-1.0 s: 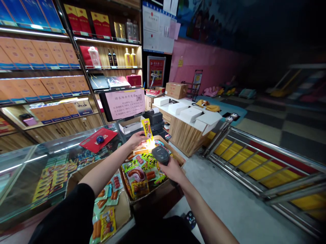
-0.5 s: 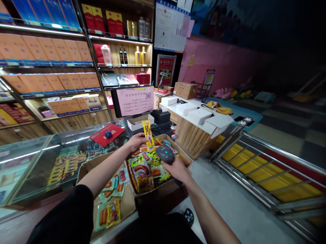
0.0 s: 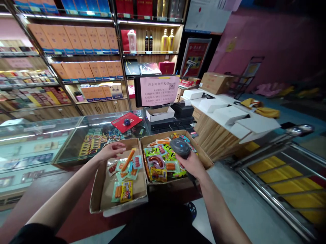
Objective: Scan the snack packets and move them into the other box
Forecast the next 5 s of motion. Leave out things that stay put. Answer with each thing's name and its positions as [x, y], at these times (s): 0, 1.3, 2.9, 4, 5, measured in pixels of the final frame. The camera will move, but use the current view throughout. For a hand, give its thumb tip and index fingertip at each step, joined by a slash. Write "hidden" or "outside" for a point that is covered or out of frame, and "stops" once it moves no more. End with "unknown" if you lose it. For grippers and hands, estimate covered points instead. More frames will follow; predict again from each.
black handheld barcode scanner: [180, 148] [191, 157] [190, 160] [197, 161] [188, 155]
green snack packet: hidden [179, 142] [176, 146] [175, 150] [177, 142]
left hand: [127, 150]/[126, 147] [178, 144]/[176, 143] [173, 147]/[169, 146] [173, 153]/[173, 145] [177, 142]/[172, 141]
right hand: [176, 154]/[175, 153] [187, 164]/[185, 158] [184, 166]/[185, 165] [191, 166]/[193, 167] [184, 162]/[184, 161]

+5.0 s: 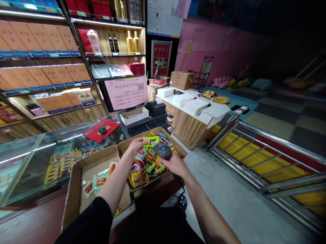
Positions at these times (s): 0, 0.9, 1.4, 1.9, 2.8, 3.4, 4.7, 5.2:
green snack packet: [150, 142] [134, 145] [86, 216] stops
small green snack packet: hidden hidden hidden hidden [145, 145] [153, 143] [92, 185] hidden
left hand: [152, 141]/[149, 141] [136, 145]/[133, 145] [95, 168]/[93, 168] [145, 150]/[143, 148] [149, 149]/[145, 143] [152, 142]/[149, 141] [102, 176]/[98, 175] [150, 154]/[146, 151]

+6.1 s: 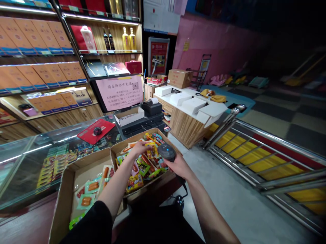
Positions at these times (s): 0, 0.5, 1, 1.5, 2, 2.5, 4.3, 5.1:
black handheld barcode scanner: [167, 152] [158, 155] [158, 155] [152, 153] [157, 151] [174, 150] hidden [156, 150]
small yellow snack packet: [150, 145] [146, 143] [142, 141] [94, 168] [93, 175] stops
teal sausage packet: hidden hidden hidden hidden hidden [160, 141] [150, 145] [91, 186]
left hand: [154, 148]/[151, 148] [149, 142]/[144, 142] [146, 142]/[142, 142] [96, 162]/[95, 161] [128, 153]/[126, 152] [161, 144]/[162, 141] [149, 149]/[148, 146] [102, 169]/[101, 167]
right hand: [163, 160]/[162, 155] [156, 163]/[154, 160] [156, 162]/[155, 161] [149, 161]/[150, 159] [154, 159]/[155, 158] [170, 157]/[169, 155] unknown

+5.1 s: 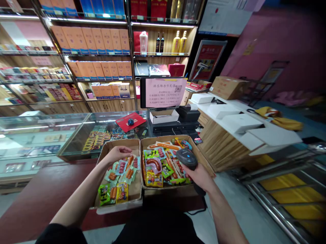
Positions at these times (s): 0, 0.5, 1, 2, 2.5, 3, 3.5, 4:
black handheld barcode scanner: [187, 159] [208, 165] [215, 170] [201, 166] [199, 165] [193, 162] [188, 156] [211, 164]
lime green snack packet: hidden hidden [186, 162] [183, 149] [181, 150] [160, 146] hidden hidden
left hand: [134, 155]/[131, 153] [178, 159]/[176, 154] [186, 168]/[190, 161] [185, 153]/[181, 149] [180, 153]/[182, 150] [160, 149]/[158, 145] [127, 153]/[126, 149] [177, 159]/[175, 155]
right hand: [181, 165]/[183, 169] [199, 170]/[202, 174] [207, 175]/[208, 178] [195, 173]/[194, 164] [194, 172]/[191, 166] [187, 168]/[188, 171] [183, 163]/[184, 163] [203, 171]/[205, 173]

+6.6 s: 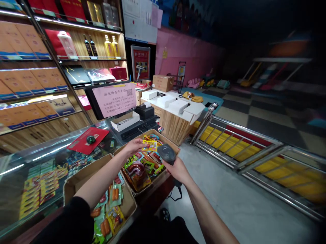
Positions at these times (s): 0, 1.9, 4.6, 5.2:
black handheld barcode scanner: hidden [165, 145] [176, 141] [175, 143]
yellow and red snack packet: [150, 145] [145, 139] hidden hidden
left hand: [149, 145]/[144, 143] [144, 145]/[143, 142] [154, 138]/[152, 139] [150, 135]/[149, 136]

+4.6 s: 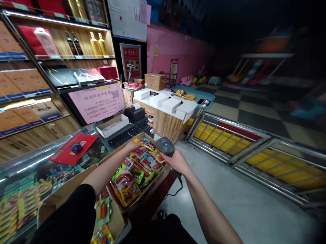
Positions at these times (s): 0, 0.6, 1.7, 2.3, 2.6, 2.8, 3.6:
black handheld barcode scanner: [165, 146] [164, 149] [153, 154] [150, 156] [146, 155] [143, 154] [160, 151]
long yellow sausage packet: [139, 142] [142, 143] [130, 146] [121, 149] [92, 172] [68, 197] hidden
left hand: [144, 143]/[142, 143] [140, 140]/[139, 141] [122, 145]/[122, 143] [114, 149]/[115, 146] [81, 173]/[83, 169] [55, 193]/[56, 189] [142, 150]/[140, 148]
right hand: [162, 154]/[162, 152] [160, 157]/[161, 156] [149, 164]/[148, 158] [146, 165]/[146, 161] [142, 164]/[146, 166] [141, 163]/[143, 162] [156, 158]/[156, 153]

